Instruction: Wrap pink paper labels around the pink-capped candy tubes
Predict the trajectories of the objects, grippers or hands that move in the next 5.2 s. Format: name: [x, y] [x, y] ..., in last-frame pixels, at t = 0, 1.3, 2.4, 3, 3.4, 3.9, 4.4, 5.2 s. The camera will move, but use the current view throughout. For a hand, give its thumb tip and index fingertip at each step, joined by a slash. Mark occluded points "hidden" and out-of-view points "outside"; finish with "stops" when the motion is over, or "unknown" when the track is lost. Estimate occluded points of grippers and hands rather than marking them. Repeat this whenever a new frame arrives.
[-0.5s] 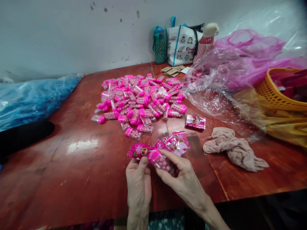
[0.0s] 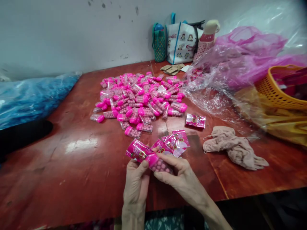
pink-capped candy tube: [159, 164] [153, 163] [156, 165] [158, 162] [158, 161] [156, 160] [151, 163] [148, 166]
pink printed label sleeve: [138, 151] [143, 145] [142, 148] [148, 145] [152, 146] [147, 145] [140, 150] [138, 150]
left hand: [149, 159]/[146, 150] [145, 153]/[153, 152] [148, 158]/[158, 156] [154, 153]/[164, 156] [156, 154]/[163, 156] [148, 149]/[158, 147] [143, 153]/[156, 150] [140, 156]/[151, 152]
right hand: [157, 174]/[152, 155] [156, 171]/[152, 171] [155, 174]/[152, 170] [155, 169]/[154, 174] [154, 169]/[159, 182] [154, 164]/[158, 177] [150, 167]/[149, 176] [148, 171]/[145, 178]

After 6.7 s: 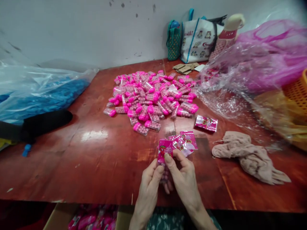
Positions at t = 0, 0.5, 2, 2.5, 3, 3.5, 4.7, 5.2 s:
pink-capped candy tube: [165, 167] [167, 163] [157, 166] [149, 157] [151, 162] [156, 162] hidden hidden
pink printed label sleeve: [165, 151] [172, 151] [159, 150] [146, 144] [146, 147] [152, 151] hidden hidden
left hand: [163, 166]/[167, 163] [170, 167]/[171, 175] [155, 160]/[160, 170] [145, 152]/[151, 155] [147, 152]/[154, 156] [155, 157]/[161, 160] unknown
right hand: [167, 156]/[166, 160] [165, 156]/[167, 161] [162, 161]/[154, 164] [161, 160]/[162, 154] [150, 172]/[147, 172] [153, 165]/[154, 177] unknown

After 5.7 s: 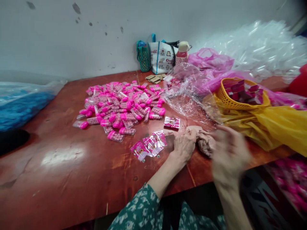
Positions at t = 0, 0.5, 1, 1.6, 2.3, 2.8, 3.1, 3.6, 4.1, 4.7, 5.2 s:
pink printed label sleeve: [140, 151] [140, 151] [149, 142] [148, 138] [157, 136] [162, 132] [160, 134] [152, 142] [146, 151] [144, 151] [145, 155]
left hand: [193, 137]/[194, 137] [148, 146]/[149, 140] [147, 145]/[148, 143] [152, 137]/[150, 137] [149, 140]/[150, 139] [151, 141]/[149, 138] [149, 140]/[150, 138] [149, 141]/[147, 140] [146, 146]/[142, 147] [142, 148]/[139, 150] [141, 149]/[139, 155]

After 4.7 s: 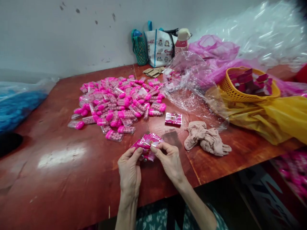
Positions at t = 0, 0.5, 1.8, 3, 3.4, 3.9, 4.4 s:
pink-capped candy tube: [126, 130] [126, 130] [125, 130] [139, 149] [141, 149] [137, 152] [139, 151]
pink printed label sleeve: [146, 151] [147, 154] [111, 156] [120, 147] [121, 147] [118, 143] [122, 142]
left hand: [143, 148]/[140, 150] [142, 149]/[140, 155] [104, 155]/[100, 154] [116, 148]/[114, 144] [127, 147]/[125, 146] [123, 149]/[123, 144] [129, 147]/[136, 145]
right hand: [152, 148]/[155, 155] [148, 151]/[149, 153] [127, 130]/[127, 129] [139, 152]/[143, 151] [140, 155]/[143, 152] [136, 158]/[137, 156] [138, 157]/[138, 154]

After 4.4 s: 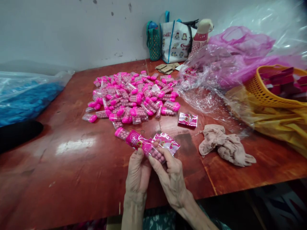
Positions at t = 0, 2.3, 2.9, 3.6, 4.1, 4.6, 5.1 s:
pink printed label sleeve: hidden [152, 150] [152, 150] [156, 143] [158, 141] [163, 143] [162, 146]
crumpled beige cloth: [226, 145] [221, 141] [223, 143] [227, 146] stops
left hand: [143, 147]/[149, 144] [140, 175]/[139, 167] [208, 150]/[208, 146] [152, 152]/[153, 151] [155, 148]/[154, 145] [161, 143]/[160, 143] [162, 141]/[162, 145]
right hand: [153, 158]/[152, 154] [223, 143]/[222, 136] [226, 135]/[227, 148] [164, 142]/[164, 144] [166, 142]/[161, 143] [166, 144]/[165, 145] [168, 143]/[165, 149]

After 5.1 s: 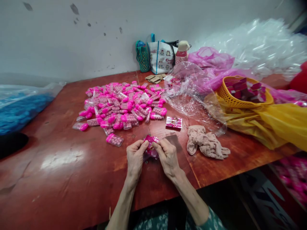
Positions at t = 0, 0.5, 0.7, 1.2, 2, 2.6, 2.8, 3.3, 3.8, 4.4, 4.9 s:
pink printed label sleeve: [150, 147] [150, 148] [150, 147] [149, 147] [146, 147] [148, 147] [147, 150] [147, 152] [144, 151] [129, 147] [132, 148]
pink-capped candy tube: [148, 116] [148, 116] [148, 116] [148, 116] [148, 116] [148, 116] [148, 116] [148, 116] [148, 116] [147, 118] [148, 137]
left hand: [149, 142]/[150, 146] [148, 142]/[146, 146] [146, 142]/[147, 145] [145, 143]/[146, 145] [143, 144]/[144, 144] [146, 147]/[146, 143] [146, 147]/[146, 144] [149, 149]/[149, 144] [146, 148]/[145, 145] [130, 146]/[127, 142] [133, 145]/[129, 142]
right hand: [155, 143]/[153, 149] [152, 146]/[148, 149] [153, 145]/[150, 148] [154, 144]/[151, 143] [152, 147]/[149, 141] [156, 145]/[150, 146] [153, 147]/[149, 144] [151, 147]/[148, 150] [154, 144]/[150, 148] [143, 119]/[145, 115] [150, 138]/[149, 130]

